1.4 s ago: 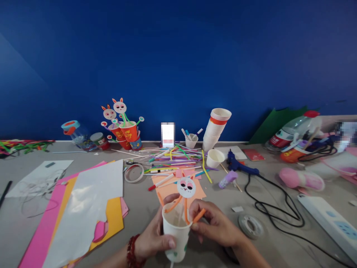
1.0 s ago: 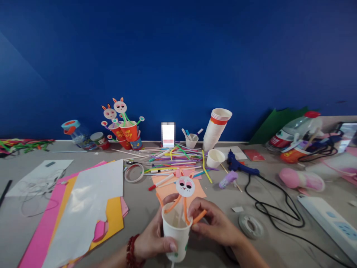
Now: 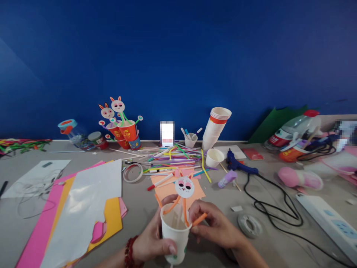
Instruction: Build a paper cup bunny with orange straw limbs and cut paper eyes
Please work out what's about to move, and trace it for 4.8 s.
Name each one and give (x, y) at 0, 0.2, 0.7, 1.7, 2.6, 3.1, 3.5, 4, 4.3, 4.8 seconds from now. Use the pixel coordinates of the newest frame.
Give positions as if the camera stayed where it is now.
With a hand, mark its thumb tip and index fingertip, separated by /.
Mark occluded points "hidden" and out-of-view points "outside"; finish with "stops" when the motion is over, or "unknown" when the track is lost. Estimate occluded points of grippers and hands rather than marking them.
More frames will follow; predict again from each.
white paper cup bunny with orange straw limbs: (176, 231) (176, 231) (177, 228) (184, 207) (184, 207) (180, 224) (179, 226) stops
left hand: (174, 252)/(179, 198) (175, 251)/(179, 197) (174, 246)/(179, 195) (173, 218)/(188, 221) (170, 206)/(169, 207) (162, 203)/(174, 197) (170, 225)/(178, 199) (171, 231)/(175, 202) (171, 234)/(175, 203) (172, 235)/(176, 203)
right hand: (191, 231)/(193, 225) (191, 231)/(193, 226) (192, 229)/(194, 223) (200, 204)/(200, 202) (202, 209)/(202, 205) (194, 221)/(197, 218) (192, 223)/(195, 220) (193, 224)/(195, 221) (193, 225)/(194, 221) (194, 225)/(192, 218)

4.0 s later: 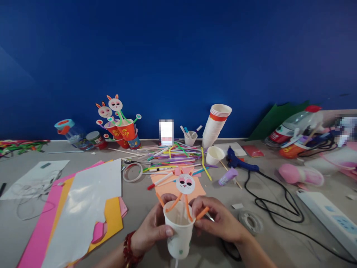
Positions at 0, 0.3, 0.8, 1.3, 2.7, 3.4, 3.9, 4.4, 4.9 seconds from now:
white paper cup bunny with orange straw limbs: (179, 227) (179, 227) (179, 228) (180, 229) (180, 231) (179, 228) (179, 217) (186, 207) (188, 203)
left hand: (171, 231)/(176, 201) (172, 234)/(175, 202) (173, 235)/(176, 202) (172, 237)/(177, 204) (172, 241)/(177, 204) (169, 226)/(174, 197) (182, 229)/(193, 222) (197, 218)/(201, 221) (200, 213)/(206, 217)
right hand: (194, 224)/(195, 220) (194, 224)/(195, 220) (195, 225)/(193, 217) (196, 227)/(196, 224) (195, 229)/(198, 224) (195, 228)/(197, 224) (191, 222)/(197, 224) (201, 223)/(202, 221) (203, 218)/(206, 216)

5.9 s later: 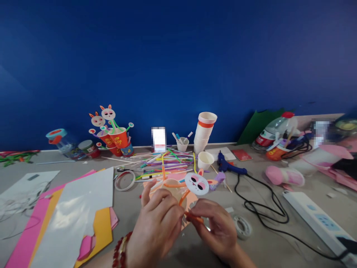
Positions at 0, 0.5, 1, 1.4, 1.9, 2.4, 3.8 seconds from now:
white paper cup bunny with orange straw limbs: (171, 201) (168, 199) (145, 178) (138, 178) (141, 193) (157, 203) (164, 199)
left hand: (181, 210)/(185, 217) (179, 210)/(183, 215) (154, 188)/(157, 193) (146, 185)/(148, 190) (148, 198)/(151, 202) (162, 207)/(166, 216) (166, 208)/(170, 213)
right hand: (193, 215)/(190, 216) (196, 215)/(195, 220) (211, 193)/(209, 207) (190, 196)/(196, 210) (196, 215)/(199, 222) (178, 216)/(172, 205) (171, 222)/(179, 192)

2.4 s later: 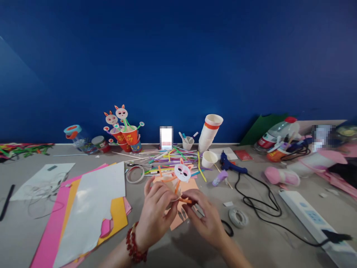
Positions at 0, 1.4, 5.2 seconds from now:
white paper cup bunny with orange straw limbs: (170, 195) (175, 192) (141, 189)
left hand: (174, 198)/(179, 205) (179, 199)/(183, 203) (139, 189)/(135, 181)
right hand: (187, 206)/(183, 197) (180, 211)/(188, 186) unknown

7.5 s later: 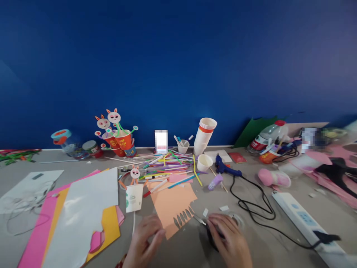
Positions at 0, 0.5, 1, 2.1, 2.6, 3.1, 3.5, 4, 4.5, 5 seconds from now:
white paper sheet with a cut edge: (81, 214) (81, 214) (79, 216) hidden (179, 217) (183, 244) (179, 249) (172, 237) (172, 231) (172, 226)
left hand: (162, 228)/(160, 243) (172, 240)/(177, 228) (114, 199)/(110, 189) unknown
right hand: (211, 223)/(207, 223) (188, 216)/(183, 216) (191, 219)/(187, 215) (202, 225)/(198, 216) (215, 225)/(206, 216) (211, 223)/(205, 214) (207, 223)/(201, 210) (194, 205)/(191, 197) (212, 228)/(205, 209) (221, 238)/(208, 216)

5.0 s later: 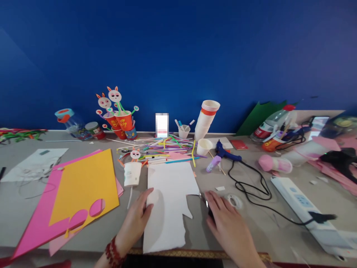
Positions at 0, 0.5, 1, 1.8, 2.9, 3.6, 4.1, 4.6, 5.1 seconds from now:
clear tape roll: (234, 201) (234, 201) (234, 201) (234, 201) (184, 209) (183, 201) (177, 231) (176, 234) (176, 234)
left hand: (153, 201)/(154, 189) (154, 211)/(156, 197) (168, 229)/(175, 205) (172, 232)/(182, 216) (170, 230)/(183, 213) (166, 221)/(172, 200) (168, 235)/(175, 213) (176, 250)/(178, 220) (178, 252)/(178, 219)
right hand: (215, 213)/(204, 193) (215, 208)/(207, 194) (187, 221)/(180, 201) (224, 213)/(218, 201) (192, 220)/(187, 194) (187, 211)/(187, 190) (187, 245)/(177, 218) stops

